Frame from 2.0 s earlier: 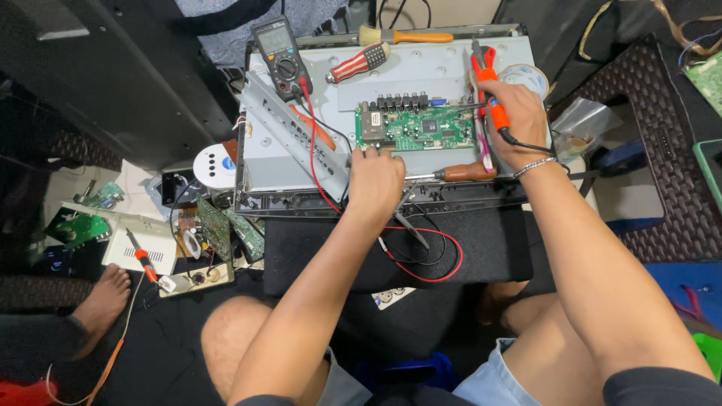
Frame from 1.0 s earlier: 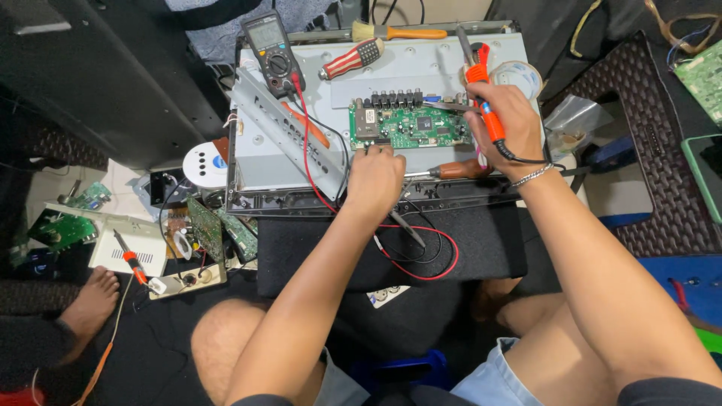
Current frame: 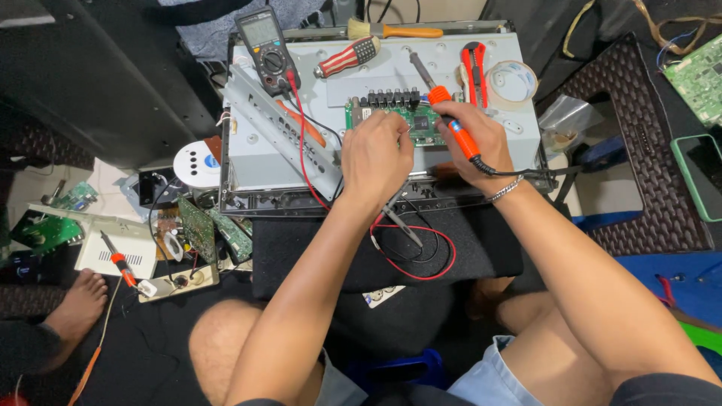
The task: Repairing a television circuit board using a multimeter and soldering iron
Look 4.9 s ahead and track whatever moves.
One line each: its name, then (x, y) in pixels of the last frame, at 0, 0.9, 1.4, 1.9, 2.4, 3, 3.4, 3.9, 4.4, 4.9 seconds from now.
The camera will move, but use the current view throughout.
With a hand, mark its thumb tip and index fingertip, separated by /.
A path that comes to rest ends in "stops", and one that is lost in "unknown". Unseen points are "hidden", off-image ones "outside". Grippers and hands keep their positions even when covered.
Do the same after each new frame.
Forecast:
orange soldering iron: (448, 113) (575, 85) (533, 101) (526, 108) (527, 108) (515, 113) (511, 115) (505, 119) (497, 124) (495, 127)
left hand: (404, 135)/(406, 137) (416, 129)/(409, 137) (415, 134)/(409, 140) (416, 135)/(411, 141) (417, 136)/(412, 139) (417, 136)/(413, 138) (417, 137)/(413, 138) stops
right hand: (439, 123)/(433, 107) (581, 64)/(583, 82) (530, 83)/(535, 101) (521, 90)/(530, 105) (523, 91)/(532, 107) (508, 98)/(516, 114) (502, 101)/(510, 117) (494, 105)/(503, 120) (486, 110)/(496, 124) (479, 110)/(487, 122)

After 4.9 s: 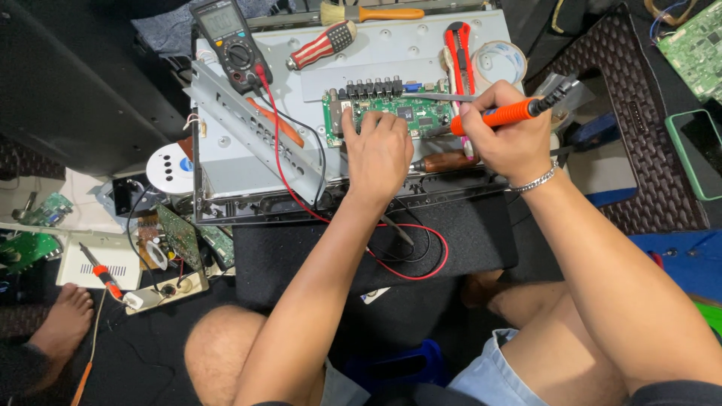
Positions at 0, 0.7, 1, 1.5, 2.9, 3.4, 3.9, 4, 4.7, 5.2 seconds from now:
orange soldering iron: (483, 120) (516, 147) (470, 218) (450, 220) (435, 223) (436, 222) (441, 222) (441, 222) (449, 218) (449, 218)
right hand: (465, 102)/(474, 115) (501, 143)/(510, 133) (462, 222)/(468, 202) (441, 227)/(443, 211) (423, 229)/(424, 209) (424, 229)/(425, 210) (429, 229)/(429, 210) (429, 228)/(430, 209) (437, 225)/(435, 205) (439, 225)/(436, 206)

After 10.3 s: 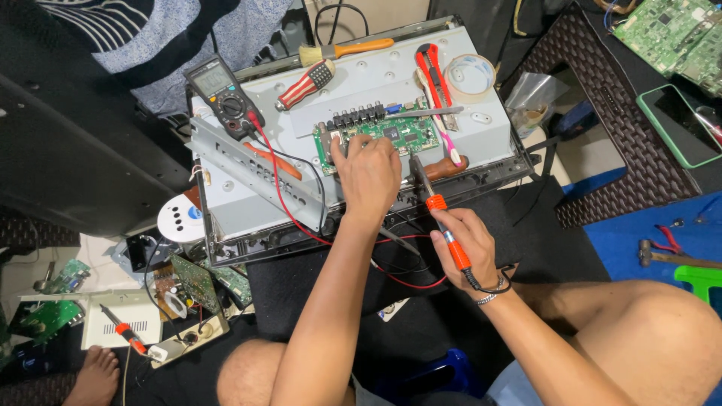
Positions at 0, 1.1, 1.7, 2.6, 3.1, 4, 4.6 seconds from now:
orange soldering iron: (444, 223) (445, 222) (445, 222) (448, 224) (462, 222) (527, 146) hidden
right hand: (435, 231)/(433, 210) (435, 229)/(434, 210) (436, 230)/(433, 211) (438, 231)/(435, 213) (454, 230)/(453, 211) (540, 143)/(529, 146) (528, 150)/(519, 155)

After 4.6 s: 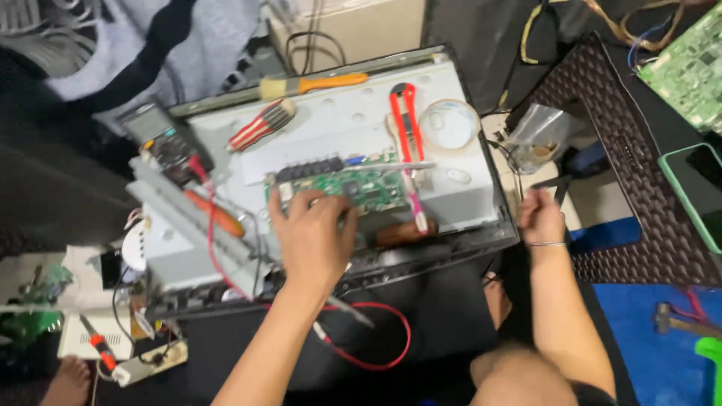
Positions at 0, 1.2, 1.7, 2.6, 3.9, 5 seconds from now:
multimeter probe with red lead: hidden (307, 299) (308, 302) (350, 248) (390, 210) (393, 205)
multimeter probe with black lead: (349, 310) (349, 310) (349, 310) (349, 310) (335, 231) (334, 233)
left hand: (352, 215)/(347, 214) (291, 208)/(286, 209) (230, 232)/(217, 225) (279, 328)/(278, 310) (334, 245)/(333, 232) (334, 245)/(334, 234)
right hand: (539, 187)/(528, 192) (407, 181)/(419, 179) (337, 281)/(337, 269) (372, 239)/(371, 230) (370, 217)/(366, 207) (374, 214)/(371, 206)

